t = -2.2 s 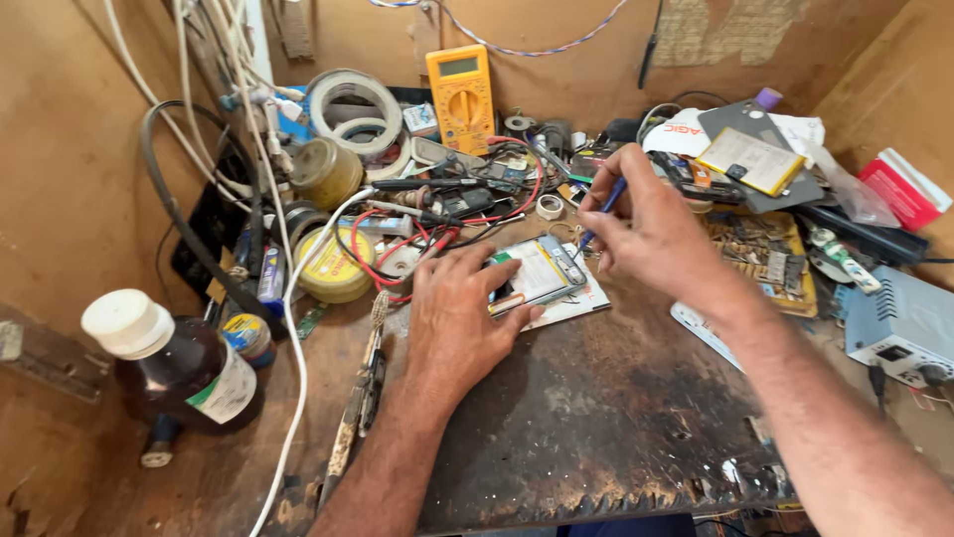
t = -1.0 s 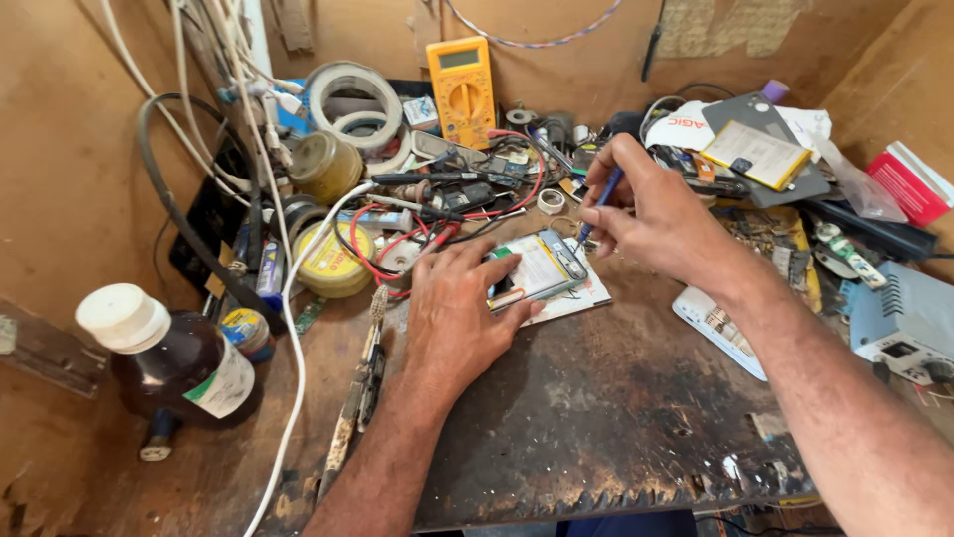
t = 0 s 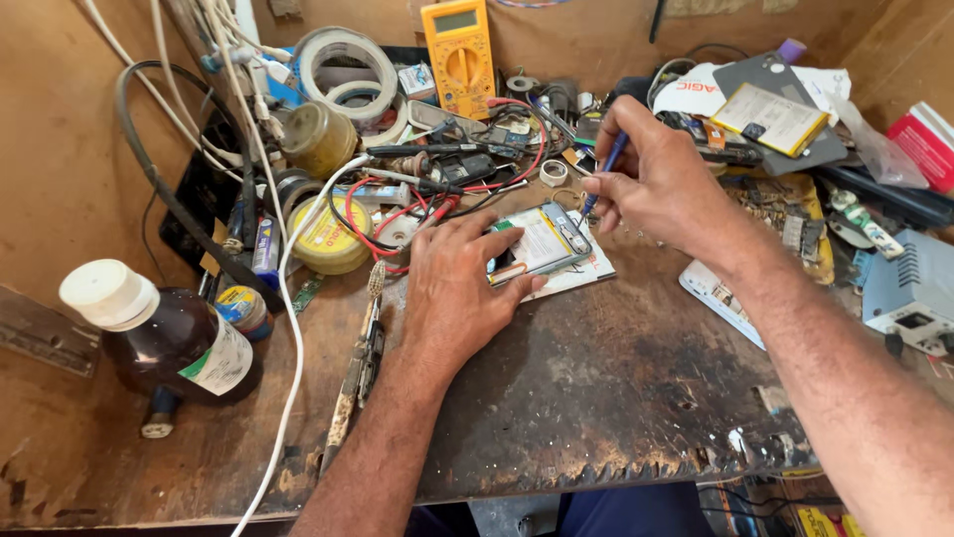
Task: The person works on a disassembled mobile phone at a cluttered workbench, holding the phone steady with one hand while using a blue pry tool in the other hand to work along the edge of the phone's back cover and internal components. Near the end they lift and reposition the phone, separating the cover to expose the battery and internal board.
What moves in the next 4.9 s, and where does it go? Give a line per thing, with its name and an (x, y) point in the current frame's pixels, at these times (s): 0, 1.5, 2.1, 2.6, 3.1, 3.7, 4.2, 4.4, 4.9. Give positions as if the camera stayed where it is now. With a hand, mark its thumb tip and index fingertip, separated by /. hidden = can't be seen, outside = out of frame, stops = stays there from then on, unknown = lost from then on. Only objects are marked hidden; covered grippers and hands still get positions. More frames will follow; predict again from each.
blue screwdriver-style pry tool: (604, 175) (666, 222) (654, 226) (672, 228) (650, 239) (649, 227) (620, 232) (611, 234) (599, 241)
right hand: (585, 177)/(602, 158) (643, 237)/(657, 216) (633, 243)/(647, 225) (647, 247)/(656, 235) (626, 256)/(645, 247) (631, 234)/(647, 236) (602, 242)/(615, 235) (598, 246)/(602, 231) (585, 250)/(599, 241)

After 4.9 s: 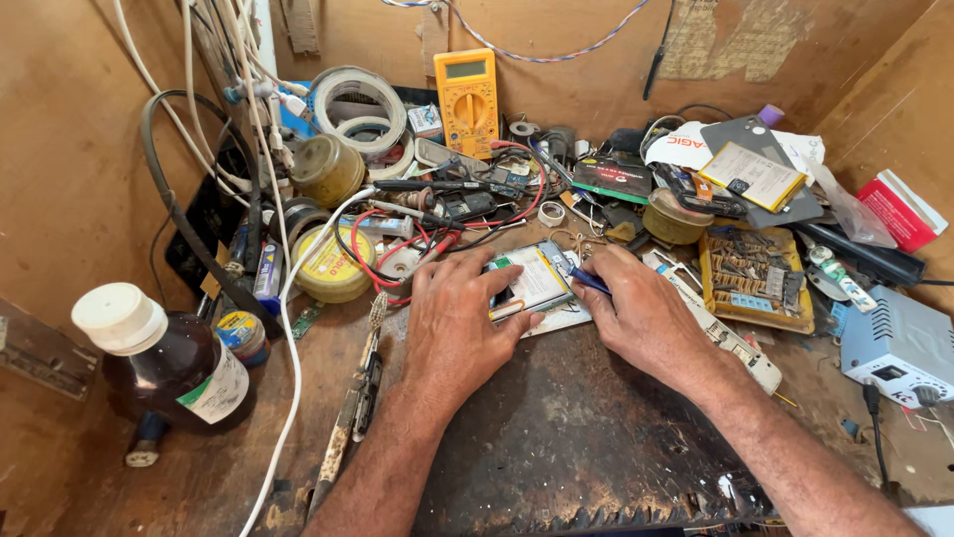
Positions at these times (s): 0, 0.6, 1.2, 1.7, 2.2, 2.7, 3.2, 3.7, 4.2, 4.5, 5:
opened smartphone with exposed battery: (528, 279) (527, 279) (528, 279) (528, 275) (528, 272) (530, 272) (530, 271) (529, 271) stops
blue screwdriver-style pry tool: (592, 280) (602, 274) (651, 218) (629, 240) (636, 242) (633, 245) (632, 246) (625, 242) (613, 227) (616, 220) (610, 228)
left hand: (536, 325)/(514, 273) (537, 324)/(515, 273) (536, 323)/(514, 273) (537, 317)/(514, 270) (537, 313)/(516, 266) (538, 314)/(517, 266) (537, 314)/(517, 267) (536, 314)/(516, 267) (529, 306)/(515, 262) (534, 298)/(519, 250) (531, 304)/(517, 258)
right hand: (578, 289)/(591, 280) (579, 283)/(590, 283) (628, 229)/(620, 235) (631, 230)/(646, 206) (638, 232)/(649, 203) (634, 234)/(647, 205) (635, 235)/(648, 207) (623, 231)/(637, 204) (597, 226)/(615, 206) (598, 221)/(620, 201) (593, 234)/(619, 210)

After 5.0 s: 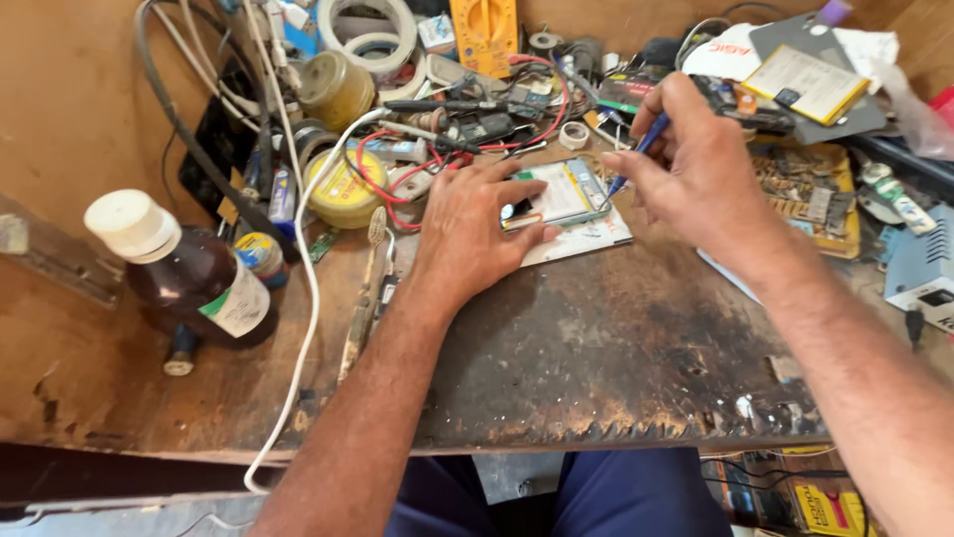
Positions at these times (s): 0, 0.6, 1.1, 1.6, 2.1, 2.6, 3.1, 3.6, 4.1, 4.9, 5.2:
blue screwdriver-style pry tool: (638, 152) (637, 152) (637, 152) (629, 156) (633, 156) (633, 154) (643, 156) (680, 197) (666, 207) (631, 198) (629, 198)
right hand: (619, 159)/(649, 132) (609, 161)/(646, 131) (617, 165)/(638, 141) (612, 171)/(630, 138) (600, 164)/(639, 130) (609, 169)/(636, 148) (623, 158)/(645, 128) (651, 212)/(666, 204) (638, 228)/(667, 226) (611, 206)/(619, 199) (608, 208)/(618, 196)

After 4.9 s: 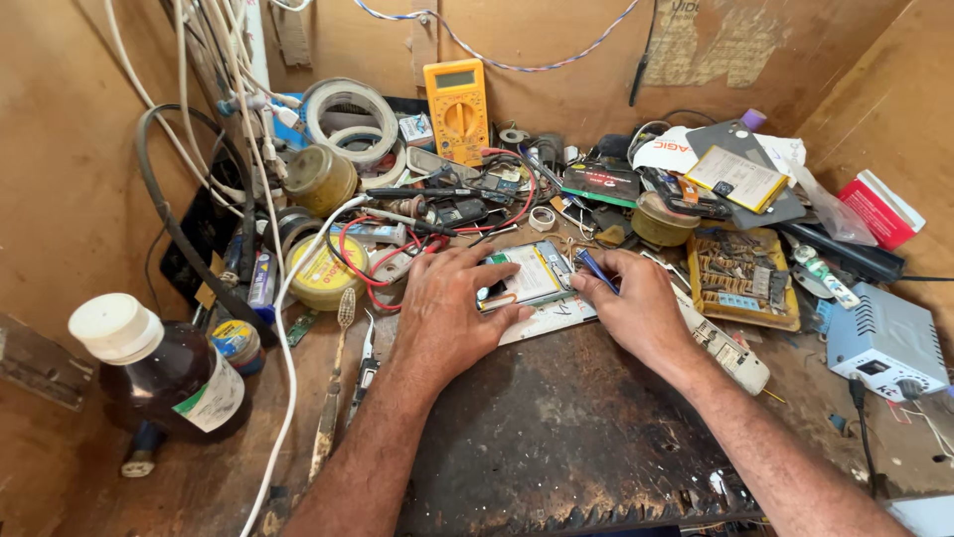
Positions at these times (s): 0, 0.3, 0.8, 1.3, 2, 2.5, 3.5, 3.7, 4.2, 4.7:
blue screwdriver-style pry tool: (596, 270) (594, 270) (608, 265) (590, 270) (638, 279) (630, 281) (634, 263) (615, 262) (613, 259) (601, 264)
right hand: (578, 278)/(585, 270) (575, 280)/(584, 268) (587, 276)/(593, 271) (568, 273)/(575, 273) (617, 299)/(625, 291) (610, 298)/(619, 288) (611, 273)/(620, 270) (592, 273)/(611, 270) (592, 269)/(603, 270) (577, 276)/(575, 281)

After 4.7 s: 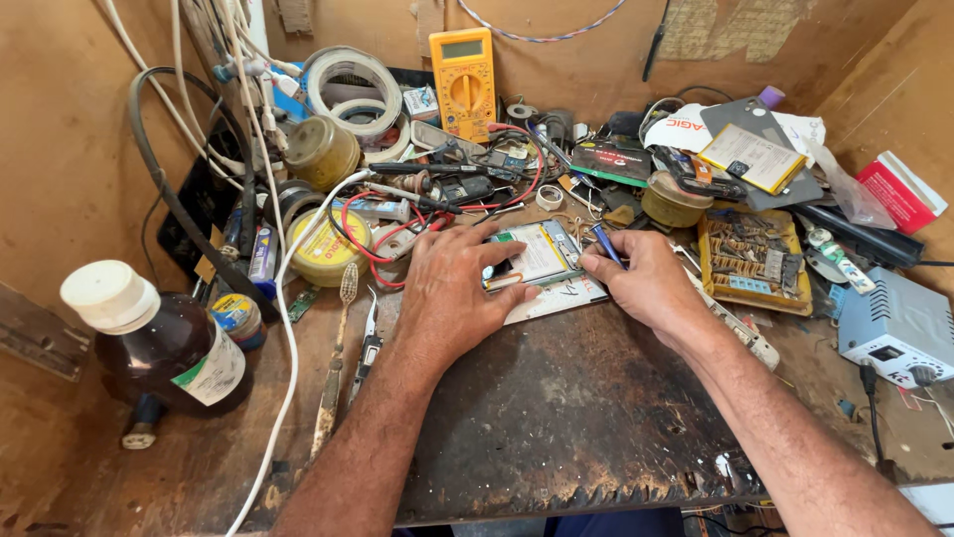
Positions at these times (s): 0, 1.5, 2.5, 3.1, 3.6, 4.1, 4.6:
blue screwdriver-style pry tool: (608, 246) (608, 244) (640, 223) (638, 227) (635, 226) (615, 218) (615, 213)
right hand: (582, 259)/(581, 264) (586, 259)/(589, 263) (630, 219)/(647, 187) (629, 223)/(645, 196) (625, 219)/(644, 198) (589, 216)/(621, 207) (589, 218)/(605, 201)

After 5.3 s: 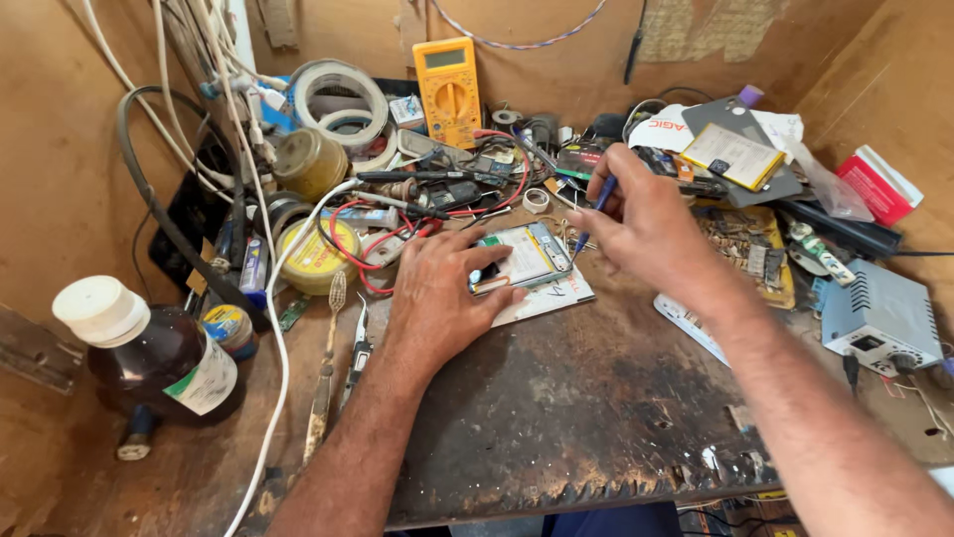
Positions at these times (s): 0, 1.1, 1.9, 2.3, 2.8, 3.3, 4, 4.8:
opened smartphone with exposed battery: (516, 260) (513, 259) (513, 262) (505, 263) (514, 267) (531, 254) (514, 262) (509, 282)
blue screwdriver-style pry tool: (596, 209) (593, 211) (597, 215) (597, 219) (621, 224) (631, 280) (619, 324) (599, 292)
left hand: (521, 300)/(502, 253) (517, 299)/(500, 255) (519, 301)/(502, 256) (515, 302)/(484, 222) (522, 309)/(475, 177) (535, 253)/(455, 137) (491, 246)/(488, 229) (481, 252)/(486, 231)
right hand: (579, 219)/(601, 199) (572, 221)/(590, 199) (564, 221)/(601, 197) (569, 221)/(604, 200) (597, 217)/(600, 248) (605, 233)/(600, 256) (609, 250)/(592, 277) (563, 298)/(563, 305)

